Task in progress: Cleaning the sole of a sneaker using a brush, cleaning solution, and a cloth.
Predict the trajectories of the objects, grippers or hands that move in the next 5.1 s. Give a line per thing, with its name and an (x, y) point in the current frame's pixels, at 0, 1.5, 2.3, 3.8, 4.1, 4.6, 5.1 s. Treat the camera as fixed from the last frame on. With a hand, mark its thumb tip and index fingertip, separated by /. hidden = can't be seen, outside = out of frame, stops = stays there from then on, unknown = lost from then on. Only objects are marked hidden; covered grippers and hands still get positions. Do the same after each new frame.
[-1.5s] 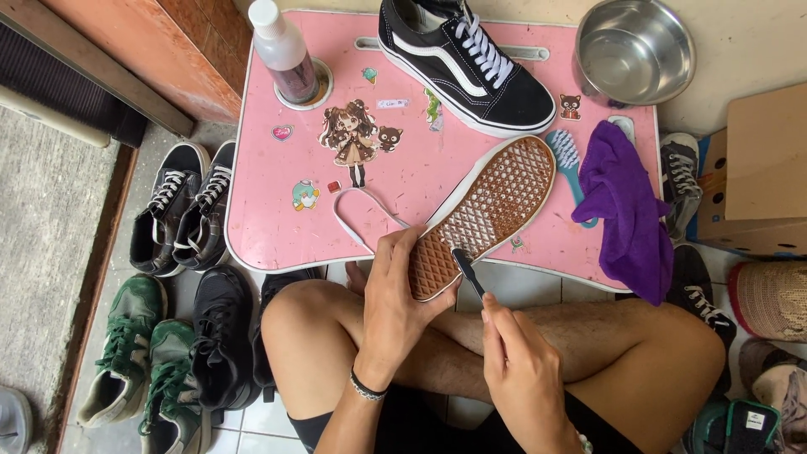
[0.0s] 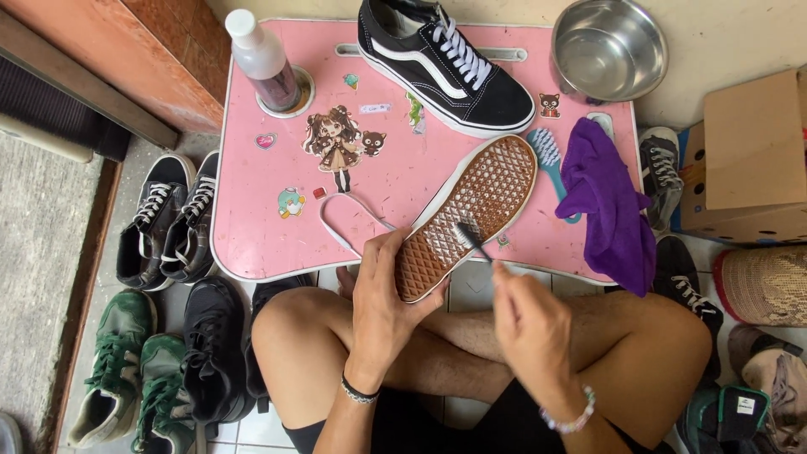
black toothbrush: (485, 256) (513, 225) (527, 207) (523, 181) (526, 183) (533, 181) (520, 188)
right hand: (495, 279)/(494, 288) (528, 252)/(522, 260) (542, 228)/(536, 236) (538, 194)/(526, 201) (538, 199)/(530, 202) (540, 198)/(533, 199) (524, 205)/(518, 202)

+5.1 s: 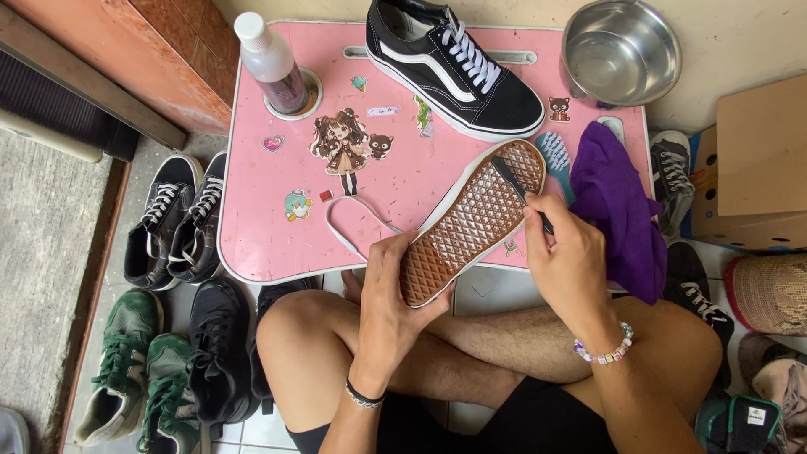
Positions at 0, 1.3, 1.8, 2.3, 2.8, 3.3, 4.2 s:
sneaker with brown waffle sole: (475, 221) (471, 219) (465, 223) (458, 228) stops
black toothbrush: (525, 194) (629, 111) (630, 114) (623, 132) stops
purple cloth: (619, 208) (619, 208) (619, 208) (620, 216) (476, 227) (462, 214) (461, 198)
left hand: (454, 289)/(417, 233) (449, 290)/(413, 234) (439, 292)/(406, 234) (431, 297)/(402, 236) (434, 296)/(404, 232) (433, 301)/(405, 239) (439, 302)/(411, 239)
right hand: (527, 211)/(522, 208) (639, 135)/(647, 119) (618, 142)/(625, 123) (603, 229)/(632, 215) (471, 266)/(479, 235) (447, 242)/(456, 236) (469, 222)/(468, 214)

